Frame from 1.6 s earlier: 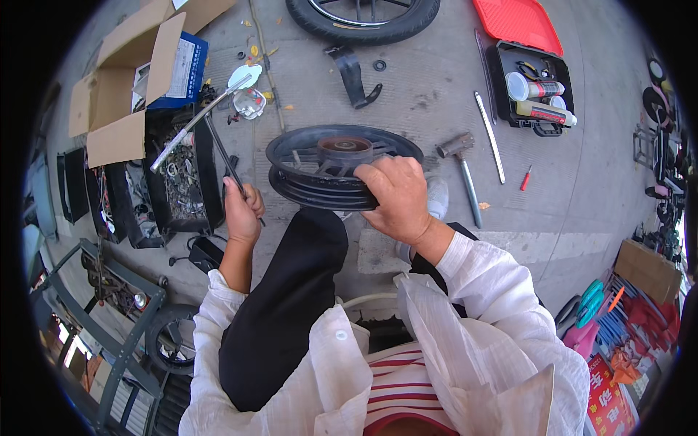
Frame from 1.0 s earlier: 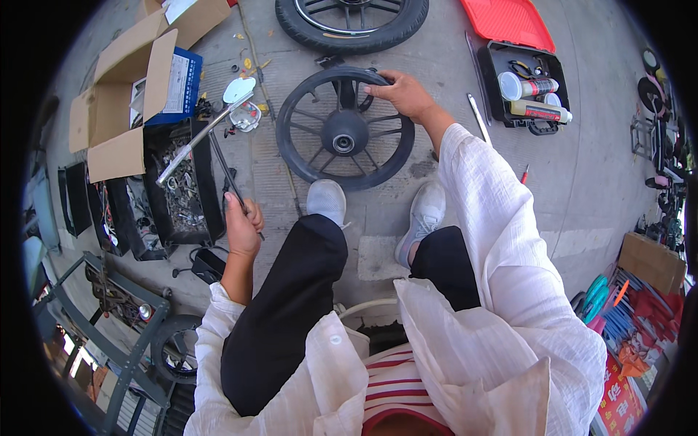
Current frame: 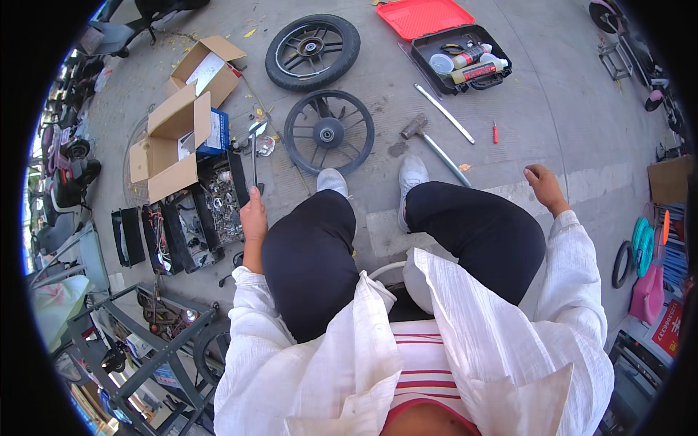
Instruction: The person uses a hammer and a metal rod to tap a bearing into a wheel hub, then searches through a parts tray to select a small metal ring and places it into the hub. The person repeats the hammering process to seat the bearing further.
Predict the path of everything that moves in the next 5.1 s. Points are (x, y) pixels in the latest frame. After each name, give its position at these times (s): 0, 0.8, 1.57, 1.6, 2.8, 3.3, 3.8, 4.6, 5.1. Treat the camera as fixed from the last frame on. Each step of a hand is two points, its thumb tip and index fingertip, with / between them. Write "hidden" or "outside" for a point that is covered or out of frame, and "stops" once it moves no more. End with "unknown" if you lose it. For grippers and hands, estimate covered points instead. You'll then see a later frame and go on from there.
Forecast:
metal T-handle wrench: (254, 159) (282, 170) (315, 180) (313, 181) (312, 180) (312, 178) (319, 179) (321, 175) hidden
rusty hammer with metal handle: (432, 145) (432, 145) (430, 148) (429, 150) (433, 151) (433, 151) (426, 146) (366, 138) (340, 161)
left hand: (252, 188)/(261, 211) (273, 193)/(273, 217) (306, 195)/(306, 217) (307, 195)/(306, 217) (304, 195)/(303, 216) (304, 193)/(302, 215) (312, 196)/(313, 218) (315, 193)/(317, 214) (314, 202)/(318, 215)
right hand: (526, 171)/(528, 170) (550, 260)/(545, 263) (448, 169)/(450, 159) (447, 172)/(449, 161) (450, 174)/(454, 167) (450, 174)/(453, 166) (439, 168)/(444, 168) (373, 150)/(383, 150) (349, 172)/(362, 173)

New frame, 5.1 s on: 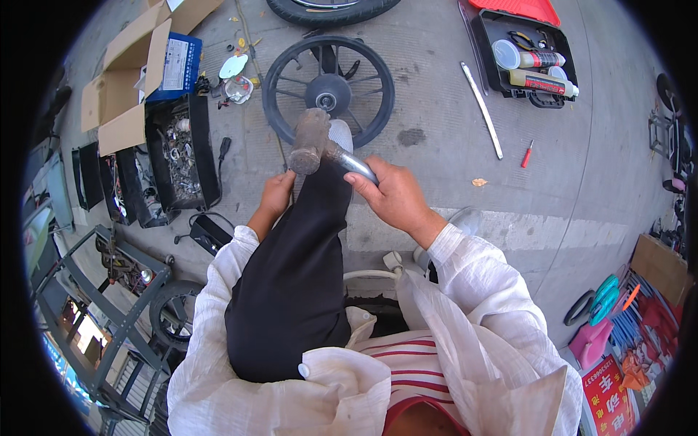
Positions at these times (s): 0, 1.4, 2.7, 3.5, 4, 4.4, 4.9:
metal T-handle wrench: hidden (300, 135) (303, 115) (308, 117) (292, 150) (303, 115) (305, 108)
rusty hammer with metal handle: (338, 155) (263, 244) (351, 183) (330, 163) (341, 149) (337, 179) (341, 174)
right hand: (348, 180)/(365, 179) (294, 271)/(319, 240) (352, 206)/(364, 206) (335, 186)/(354, 185) (341, 170)/(360, 175) (341, 202)/(360, 200) (344, 198)/(361, 198)

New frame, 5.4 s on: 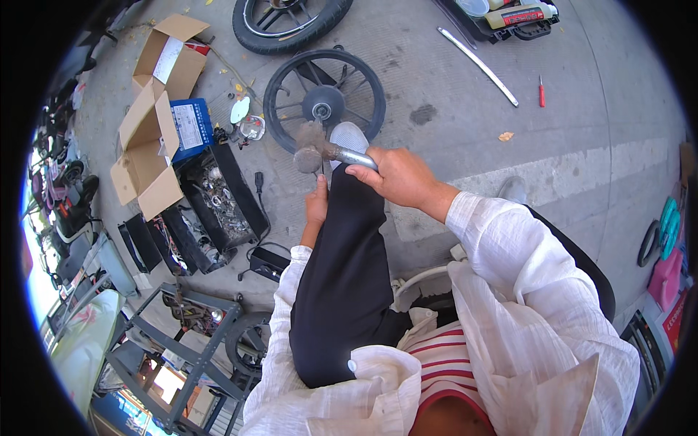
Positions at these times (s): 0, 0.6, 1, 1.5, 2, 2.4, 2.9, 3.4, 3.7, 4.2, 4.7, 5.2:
black spoked wheel rim without tire: (324, 105) (324, 105) (324, 105) (324, 105) (324, 105) (310, 112) (362, 84) (421, 121) (421, 128) stops
metal T-handle wrench: (323, 169) (318, 164) (316, 141) (304, 176) (285, 197) (293, 202) (295, 202) (296, 201) (294, 207) (286, 198) stops
rusty hammer with metal handle: (336, 153) (336, 145) (332, 171) (450, 134) (486, 164) stops
silver spacer sleeve with dark collar: hidden hidden hidden hidden hidden hidden (309, 99) (309, 99) (309, 99) (309, 99) (310, 104) (593, 240)
left hand: (323, 176)/(330, 198) (324, 186)/(331, 209) (323, 176)/(328, 199) (314, 203)/(321, 220) (300, 222)/(312, 239) (307, 231)/(315, 247) (305, 229)/(313, 241) (306, 228)/(315, 244) (306, 235)/(306, 244) (324, 114)/(305, 96) (315, 113)/(310, 100) (530, 220)/(532, 140)
right hand: (352, 171)/(373, 168) (352, 165)/(375, 162) (353, 190)/(374, 184) (456, 152)/(471, 156) (399, 99)/(409, 71) (341, 89)/(349, 81) (422, 91)/(403, 57) (459, 168)/(451, 159) (455, 179)/(445, 158) (533, 195)/(531, 168) (538, 175)/(535, 146) (577, 242)/(582, 194)

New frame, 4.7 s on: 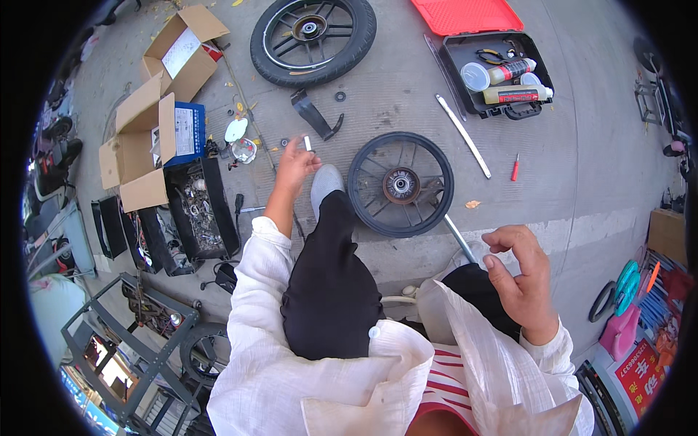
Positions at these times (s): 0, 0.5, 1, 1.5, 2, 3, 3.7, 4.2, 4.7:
silver spacer sleeve with dark collar: (308, 144) (502, 331) (538, 321) (538, 311) (526, 306) (429, 277) (234, 289) (261, 273) (257, 268)
left hand: (310, 153)/(307, 137) (462, 315)/(477, 268) (500, 308)/(515, 284) (517, 300)/(531, 276) (503, 293)/(510, 264) (404, 277)/(403, 240) (225, 284)/(233, 282) (253, 261)/(258, 260) (254, 258)/(258, 258)
right hand: (489, 262)/(491, 241) (496, 327)/(504, 301) (534, 317)/(539, 300) (538, 302)/(529, 282) (527, 304)/(523, 277) (473, 291)/(465, 243) (467, 212)/(456, 208) (446, 237)/(443, 235) (441, 249)/(440, 246)

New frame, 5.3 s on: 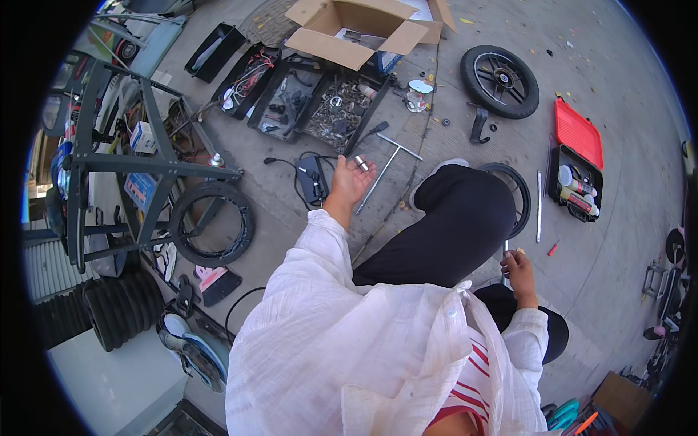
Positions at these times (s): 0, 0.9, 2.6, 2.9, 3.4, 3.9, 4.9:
silver spacer sleeve with dark collar: (361, 163) (438, 129) hidden (484, 184) stops
small white bottle with red label: hidden hidden (360, 110) (360, 110) (353, 125) (349, 151) (349, 151)
left hand: (340, 155)/(364, 157) (433, 133)/(439, 101) (339, 150)/(335, 139) (340, 152)/(332, 151) (354, 136)/(348, 132) (295, 137)/(291, 136) (316, 150)/(312, 147)
right hand: (508, 253)/(504, 254) (566, 212)/(553, 178) unknown

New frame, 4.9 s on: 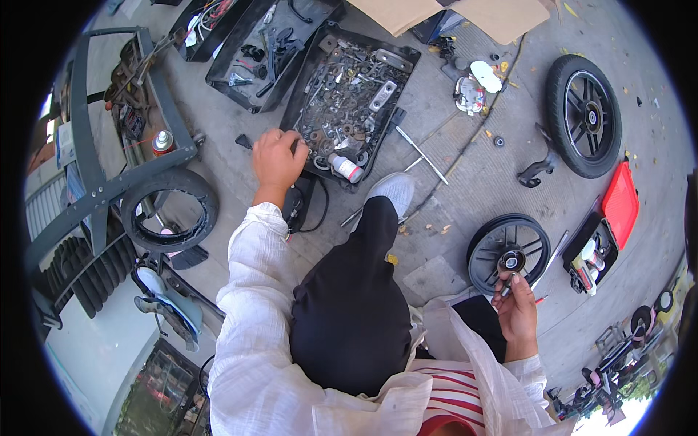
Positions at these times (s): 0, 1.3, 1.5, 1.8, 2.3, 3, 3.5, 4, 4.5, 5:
plain silver metal sleeve: hidden hidden hidden hidden hidden (337, 76) (356, 100) (380, 132) (407, 173) (427, 185)
left hand: (300, 141)/(295, 131) (369, 101)/(364, 88) (371, 114)/(373, 94) (341, 156)/(345, 147) (347, 84)/(356, 73) (339, 94)/(332, 91) (335, 80)/(338, 68) (345, 83)/(341, 72) (405, 173)/(410, 162) (424, 187)/(427, 182)

